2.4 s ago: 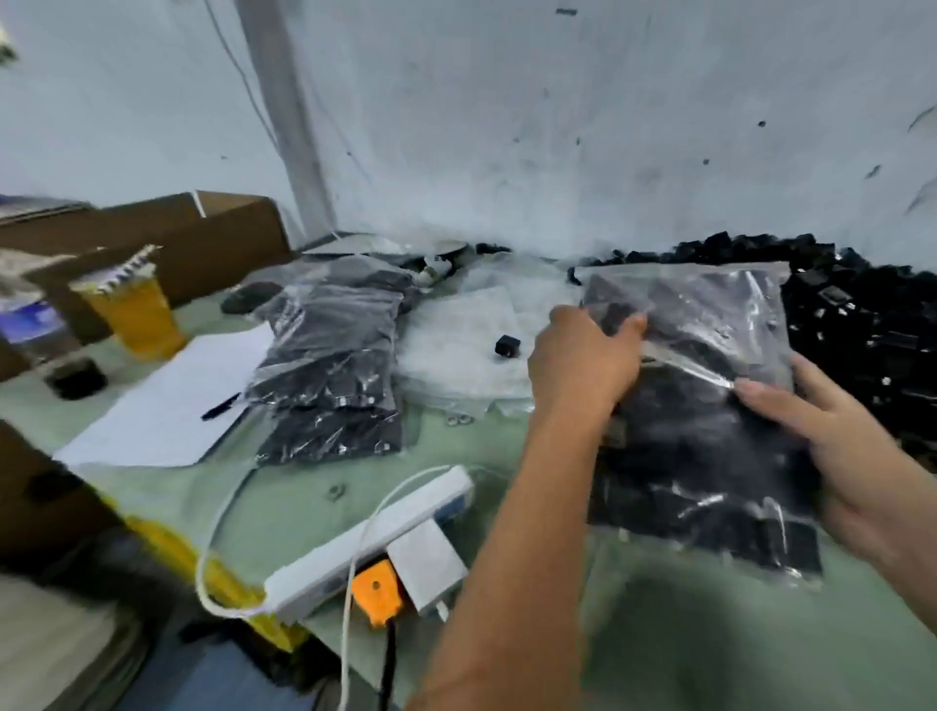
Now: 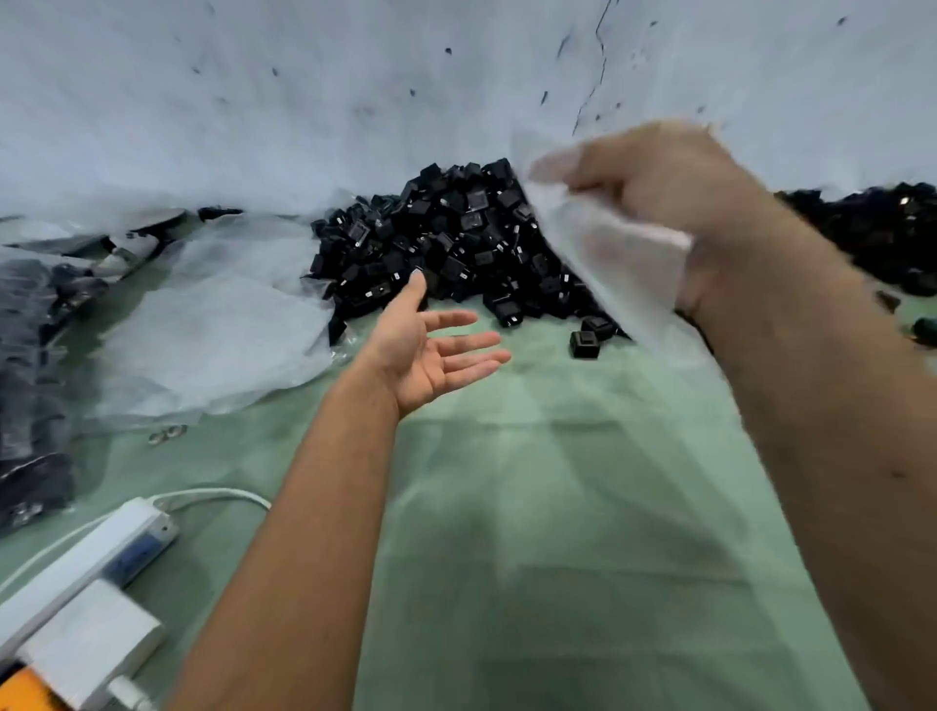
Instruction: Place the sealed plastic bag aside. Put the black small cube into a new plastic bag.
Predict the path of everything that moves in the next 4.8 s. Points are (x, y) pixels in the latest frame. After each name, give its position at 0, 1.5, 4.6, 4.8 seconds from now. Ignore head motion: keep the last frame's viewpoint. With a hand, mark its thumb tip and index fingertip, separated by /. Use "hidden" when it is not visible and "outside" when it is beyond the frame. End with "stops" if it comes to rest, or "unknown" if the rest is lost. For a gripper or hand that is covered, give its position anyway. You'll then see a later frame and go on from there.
clear zip plastic bag: (615, 257) (546, 444) (473, 442) (483, 447)
left hand: (425, 276)/(474, 329) (529, 449)/(485, 383) (600, 364)/(601, 377) (619, 379)/(608, 386)
right hand: (547, 188)/(533, 208) (570, 405)/(575, 365) (572, 496)/(558, 476) (637, 425)/(615, 427)

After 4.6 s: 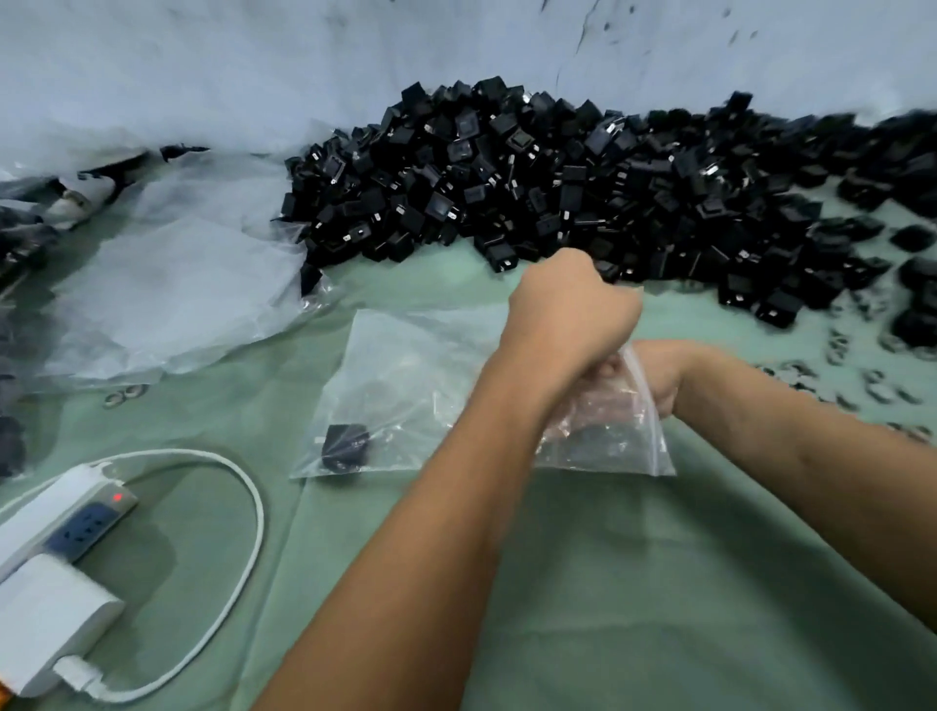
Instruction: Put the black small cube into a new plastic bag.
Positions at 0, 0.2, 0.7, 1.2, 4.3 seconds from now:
clear zip plastic bag: (461, 396) (481, 400) (481, 406) (479, 405) (494, 371)
small black cube charger: hidden hidden (695, 296) (676, 338) hidden
left hand: (601, 305)/(601, 320) (622, 323)/(609, 331) (615, 352)/(606, 366) (597, 359)/(611, 357) (324, 261)/(336, 287)
right hand: (565, 454)/(549, 432) (641, 374)/(616, 377) (689, 305)/(690, 288) (660, 348)/(661, 330) (414, 392)/(381, 388)

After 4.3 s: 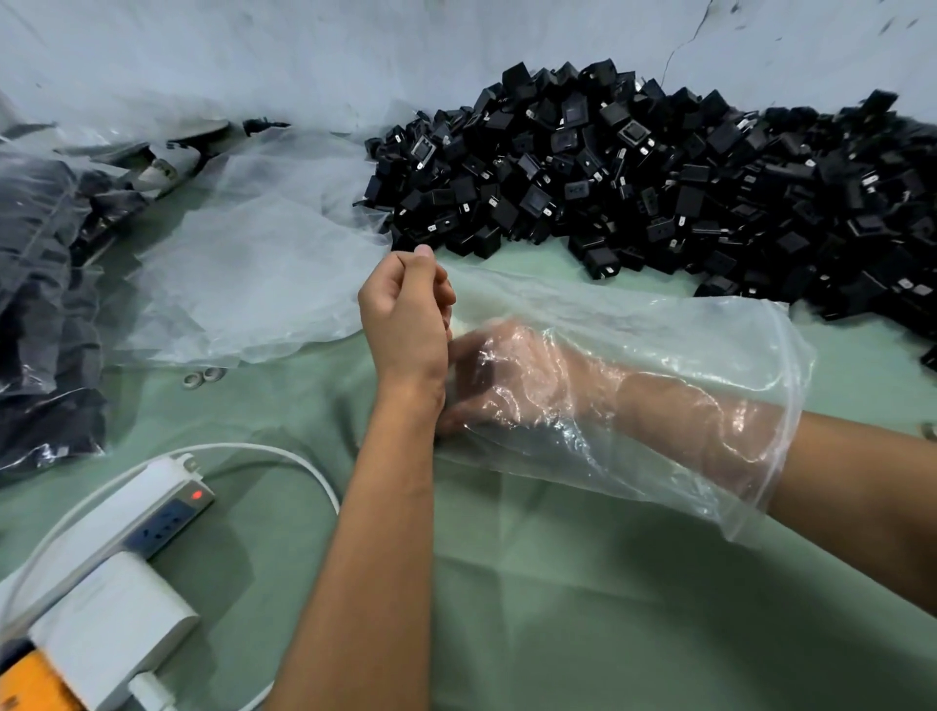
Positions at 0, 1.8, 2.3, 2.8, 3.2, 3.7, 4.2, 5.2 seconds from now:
clear zip plastic bag: (600, 396) (579, 405) (578, 395) (594, 409) (568, 405) (580, 401) (580, 404) (557, 412)
small black cube charger: hidden hidden hidden (502, 388) (471, 359) (447, 376) (443, 378) (439, 386)
left hand: (423, 255)/(437, 285) (749, 338)/(756, 340) (802, 319)/(801, 333) (426, 220)/(442, 266) (398, 276)/(410, 304) (378, 277)/(385, 302) (359, 268)/(377, 295) (787, 297)/(727, 319)
right hand: (499, 406)/(462, 398) (667, 412)/(683, 437) unknown

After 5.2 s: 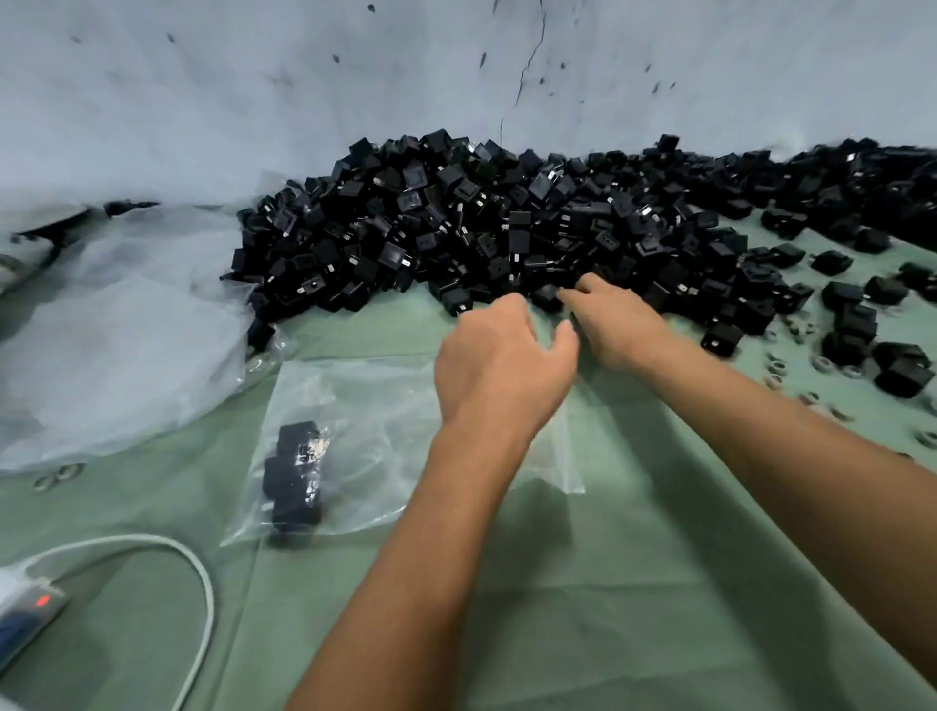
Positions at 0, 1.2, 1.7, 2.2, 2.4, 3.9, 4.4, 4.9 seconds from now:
clear zip plastic bag: (403, 444) hidden (447, 434) (454, 439) (456, 436) (408, 451) (430, 445) (450, 440)
small black cube charger: (549, 298) hidden (357, 442) (304, 418) (307, 413) (316, 415) stops
small black cube charger: hidden hidden hidden hidden hidden (607, 399) (498, 421) (390, 442)

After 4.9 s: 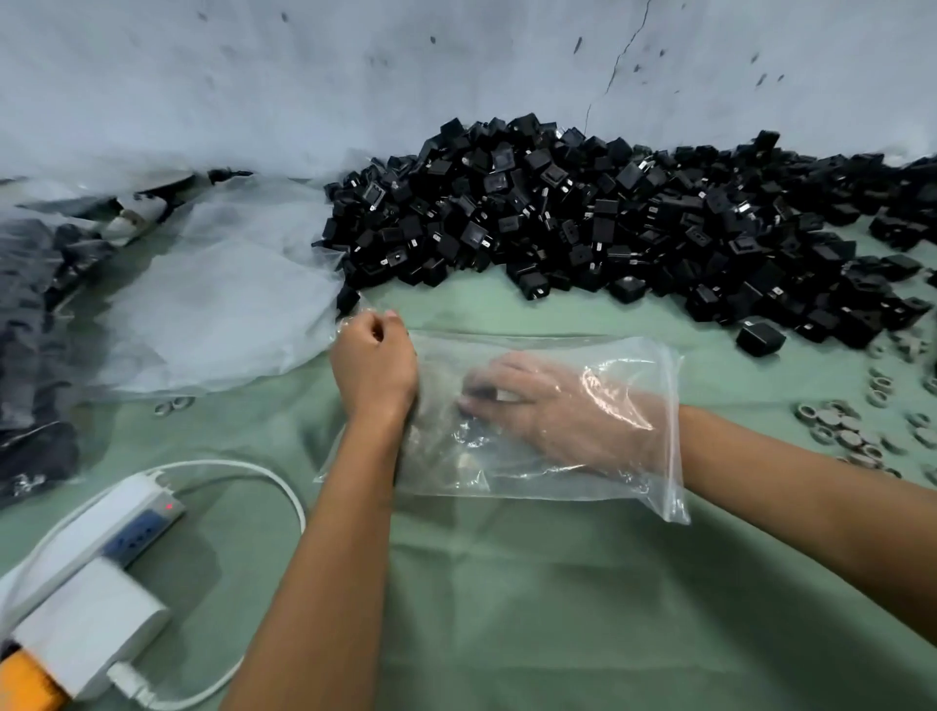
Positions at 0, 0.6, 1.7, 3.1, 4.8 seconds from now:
clear zip plastic bag: (520, 418) (523, 422) (503, 426) (478, 423) hidden
small black cube charger: (477, 408) (425, 368) hidden (421, 353) (421, 353)
left hand: (388, 305)/(405, 338) (375, 317)/(405, 341) (382, 313)/(404, 344) (599, 362)/(609, 370) unknown
right hand: (502, 416)/(474, 393) (463, 399)/(426, 346) (563, 420)/(524, 373) (642, 420)/(636, 401) unknown

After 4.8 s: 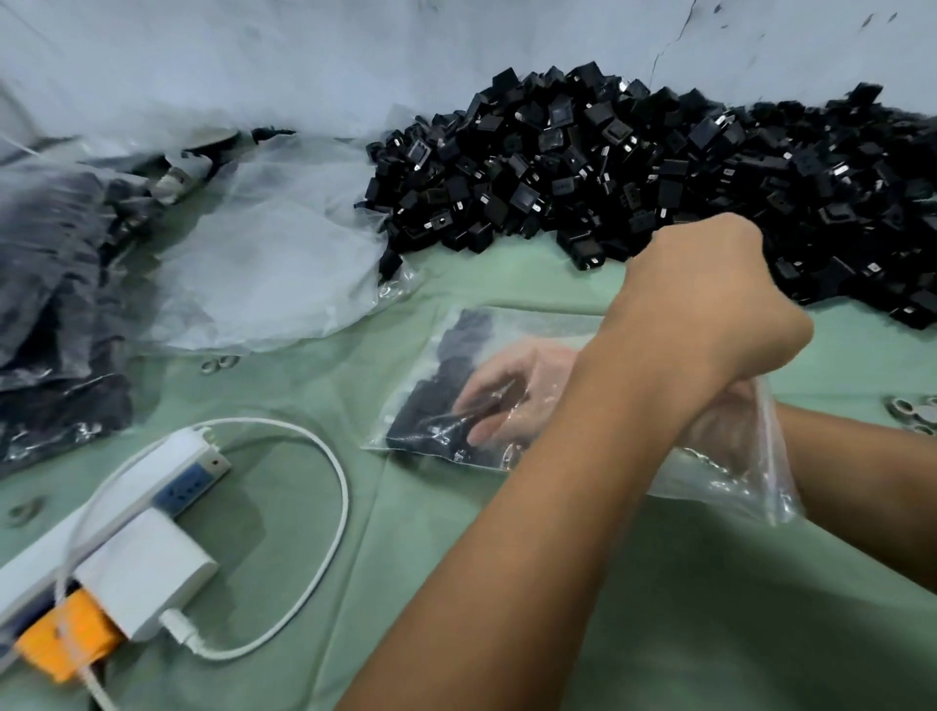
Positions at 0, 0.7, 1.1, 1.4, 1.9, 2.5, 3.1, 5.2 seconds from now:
clear zip plastic bag: hidden hidden hidden hidden (603, 406) (605, 407) (583, 416) hidden

